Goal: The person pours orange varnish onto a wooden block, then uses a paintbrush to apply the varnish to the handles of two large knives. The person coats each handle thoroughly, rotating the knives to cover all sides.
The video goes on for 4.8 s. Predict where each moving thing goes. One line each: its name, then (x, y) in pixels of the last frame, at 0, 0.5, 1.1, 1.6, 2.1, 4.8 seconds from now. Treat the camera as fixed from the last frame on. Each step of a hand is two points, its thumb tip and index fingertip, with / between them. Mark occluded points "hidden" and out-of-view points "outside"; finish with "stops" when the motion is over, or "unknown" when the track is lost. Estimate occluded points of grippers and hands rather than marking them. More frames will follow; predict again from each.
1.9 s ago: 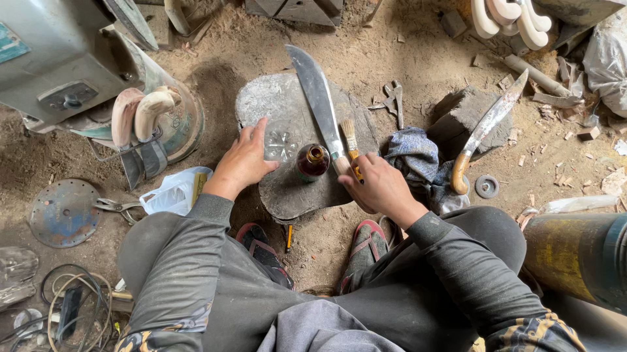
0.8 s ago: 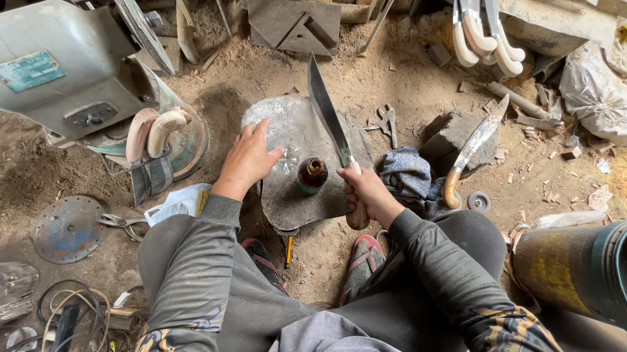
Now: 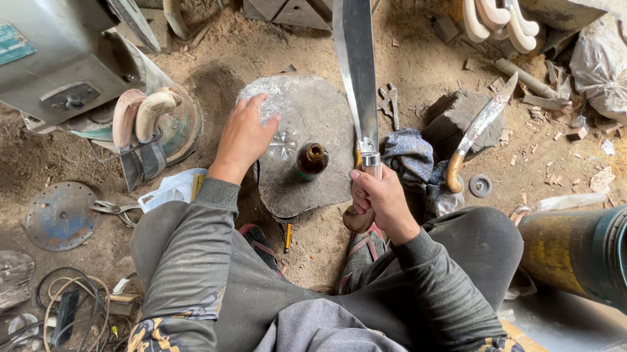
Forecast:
large dark-bladed knife with curved wooden handle: (363, 103) (308, 110) (172, 93) (173, 101) (162, 89) hidden
brown glass varnish bottle: (311, 161) (311, 161) (309, 168) (328, 146) (316, 131) (523, 257)
left hand: (278, 116)/(262, 93) (229, 69)/(287, 60) (80, 7)/(113, 18) (126, 21)/(148, 29) (94, 19)/(127, 28) unknown
right hand: (353, 174)/(363, 177) (333, 216)/(341, 207) (303, 186)/(325, 142) (325, 167)/(338, 131) (330, 150)/(329, 112) (508, 245)/(535, 254)

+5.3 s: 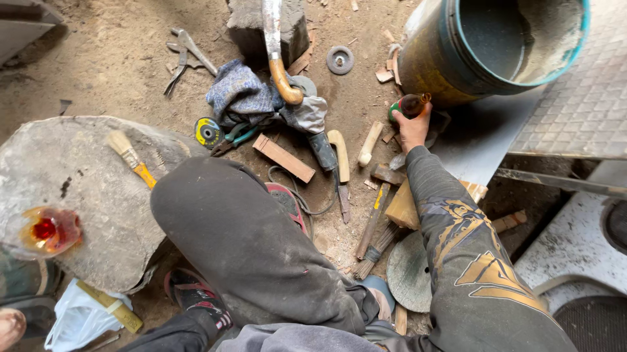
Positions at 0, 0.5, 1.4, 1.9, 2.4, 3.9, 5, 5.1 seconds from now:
yellow-handled paintbrush: (139, 168) (139, 168) (146, 180) (95, 146) (119, 168) outside (114, 152) (34, 84)
right hand: (392, 109)/(418, 93) (405, 118)/(435, 113) (185, 204)/(166, 207) (83, 105)/(63, 93) (110, 147)/(118, 153) outside (121, 149)/(147, 141) (94, 122)/(128, 120)

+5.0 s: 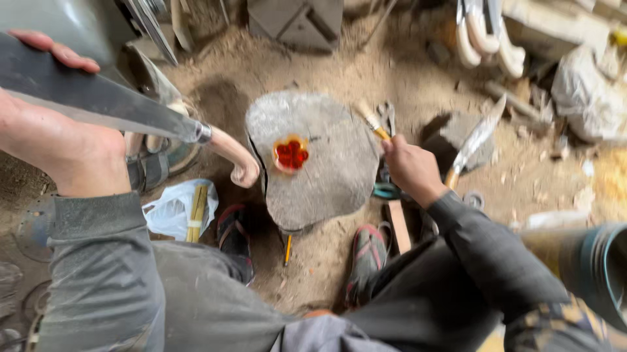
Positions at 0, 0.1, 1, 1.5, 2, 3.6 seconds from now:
large dark-bladed knife with curved wooden handle: (122, 106) (124, 83) (121, 84) (57, 64) (109, 78) (182, 67)
yellow-handled paintbrush: (379, 131) (418, 82) (338, 109) (318, 120) (312, 133) (345, 111)
left hand: outside/(38, 35) outside/(45, 44) outside/(22, 46) outside outside/(35, 39) (90, 18)/(133, 26)
right hand: (388, 134)/(398, 142) (423, 119)/(425, 130) (352, 115)/(348, 106) (328, 121)/(327, 118) (314, 128)/(318, 130) (371, 105)/(371, 108)

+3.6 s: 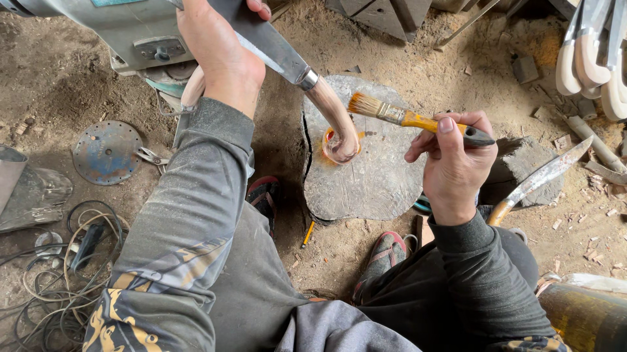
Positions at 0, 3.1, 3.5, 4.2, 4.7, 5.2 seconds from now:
large dark-bladed knife with curved wooden handle: (260, 37) hidden (263, 47) (270, 47) (276, 51) (279, 54)
yellow-handled paintbrush: (416, 120) (392, 134) (409, 125) (411, 127) (402, 131) (403, 129)
right hand: (448, 121)/(445, 123) (406, 128)/(411, 133) (435, 125)/(439, 130) (440, 126)/(442, 135) (436, 131)/(440, 134) (434, 130)/(438, 135)

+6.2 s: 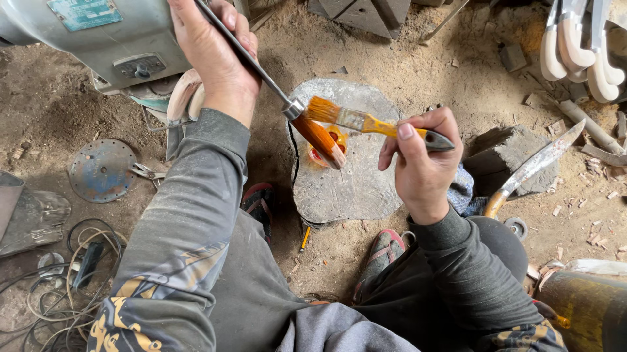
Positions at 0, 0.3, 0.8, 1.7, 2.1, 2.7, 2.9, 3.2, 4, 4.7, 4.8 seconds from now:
large dark-bladed knife with curved wooden handle: (247, 57) (244, 57) (253, 59) (228, 57) (250, 61) (247, 62) (244, 62) (255, 61) (192, 45) (223, 59) (224, 59)
yellow-handled paintbrush: (377, 126) (381, 147) (380, 136) (416, 141) (382, 134) (387, 143) (400, 148) (400, 140) (352, 141) (380, 132) (382, 133)
left hand: outside/(209, 9) outside/(206, 10) outside/(216, 12) outside outside outside outside outside/(218, 7) outside outside outside
right hand: (408, 128)/(414, 131) (407, 144)/(415, 148) (408, 140)/(417, 142) (441, 143)/(450, 148) (411, 137)/(417, 140) (414, 144)/(422, 147) (428, 146)/(435, 153) (432, 146)/(437, 150) (354, 139)/(365, 134) (393, 125)/(402, 130) (398, 124)/(407, 130)

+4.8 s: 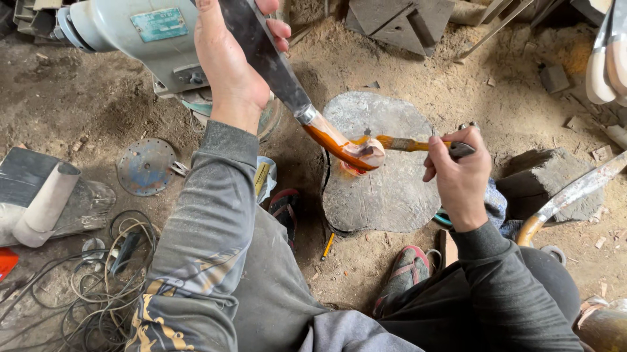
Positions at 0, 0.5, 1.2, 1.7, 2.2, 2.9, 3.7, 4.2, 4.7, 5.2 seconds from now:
large dark-bladed knife with curved wooden handle: (274, 68) (288, 71) (302, 72) (304, 71) (295, 68) (291, 67) (269, 65) (245, 52) (229, 58) (230, 60)
yellow-handled paintbrush: (416, 146) (445, 141) (418, 149) (416, 153) (415, 167) (415, 165) (403, 163) (442, 149) (448, 140) (411, 161)
left hand: outside outside outside/(284, 5) outside/(284, 3) outside outside outside/(239, 3) outside (143, 18)/(195, 7) (149, 31)/(195, 12)
right hand: (434, 138)/(443, 144) (482, 137)/(487, 146) (447, 153)/(457, 158) (444, 158)/(455, 161) (440, 164)/(452, 170) (434, 162)/(446, 164) (425, 169)/(437, 172) (475, 145)/(481, 152) (482, 141)/(487, 145) (408, 183)/(422, 182)

